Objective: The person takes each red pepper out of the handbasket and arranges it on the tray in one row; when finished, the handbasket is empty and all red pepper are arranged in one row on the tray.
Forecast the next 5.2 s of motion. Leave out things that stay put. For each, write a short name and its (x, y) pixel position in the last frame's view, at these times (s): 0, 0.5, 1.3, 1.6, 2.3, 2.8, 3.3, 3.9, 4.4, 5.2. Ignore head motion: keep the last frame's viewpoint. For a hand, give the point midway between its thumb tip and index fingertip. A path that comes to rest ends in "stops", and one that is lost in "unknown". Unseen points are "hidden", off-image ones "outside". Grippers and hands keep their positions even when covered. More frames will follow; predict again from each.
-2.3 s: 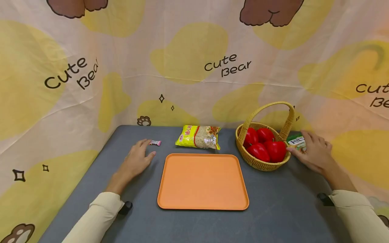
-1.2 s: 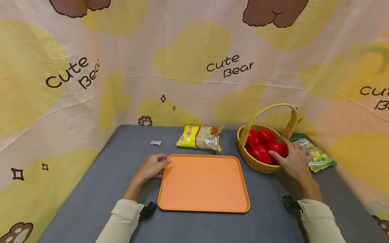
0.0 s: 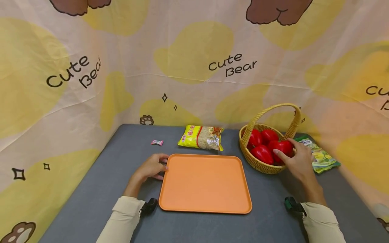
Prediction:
red bell pepper: (281, 150) (280, 143) (240, 155) (225, 157) (201, 161) (187, 160) (179, 160) stops
right hand: (280, 145) (283, 140) (243, 152) (227, 156) (202, 158) (187, 158) (179, 159) (177, 158) (190, 157) (231, 153)

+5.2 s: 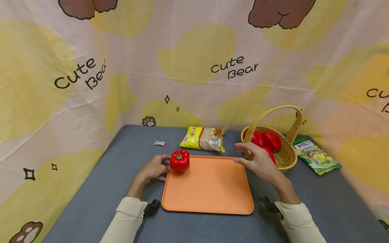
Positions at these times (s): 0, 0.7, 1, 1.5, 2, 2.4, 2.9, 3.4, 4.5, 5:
red bell pepper: (270, 155) (270, 155) (270, 155) (264, 154) (265, 154) (265, 154) (267, 152) (266, 147) (225, 157) (212, 160)
right hand: (233, 153) (256, 147) (259, 149) (260, 151) (261, 153) (260, 152) (264, 146) (266, 143) (226, 157) (212, 159)

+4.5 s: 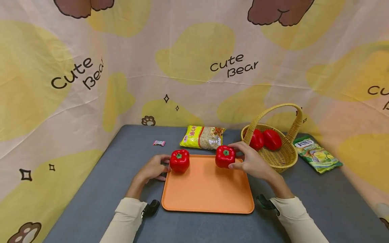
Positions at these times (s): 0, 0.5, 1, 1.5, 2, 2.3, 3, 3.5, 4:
red bell pepper: (226, 157) (212, 160) (202, 160) stops
right hand: (226, 157) (212, 159) (202, 159) (200, 159) (199, 159) (202, 159) (232, 156) (254, 145) (262, 137)

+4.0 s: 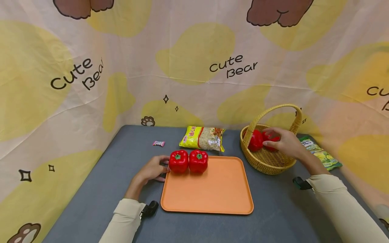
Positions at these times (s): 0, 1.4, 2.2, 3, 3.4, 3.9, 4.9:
red bell pepper: (272, 140) (272, 143) (273, 146) (271, 146) (265, 149) (242, 155) (221, 159)
right hand: (262, 137) (265, 138) (267, 138) (270, 140) (265, 144) (242, 151) (222, 158)

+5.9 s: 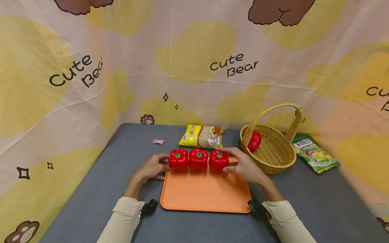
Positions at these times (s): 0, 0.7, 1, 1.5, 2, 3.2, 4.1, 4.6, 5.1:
right hand: (219, 160) (218, 161) (219, 161) (230, 154) (252, 145) (260, 129) (256, 136) stops

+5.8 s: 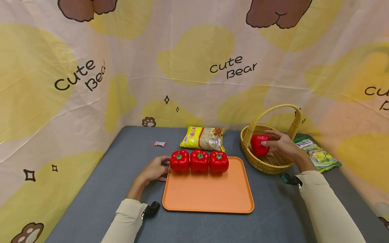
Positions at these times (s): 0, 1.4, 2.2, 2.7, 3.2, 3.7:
red bell pepper: (260, 145) (260, 149) (242, 158) (240, 161) stops
right hand: (262, 137) (261, 147) (242, 157) (239, 160) stops

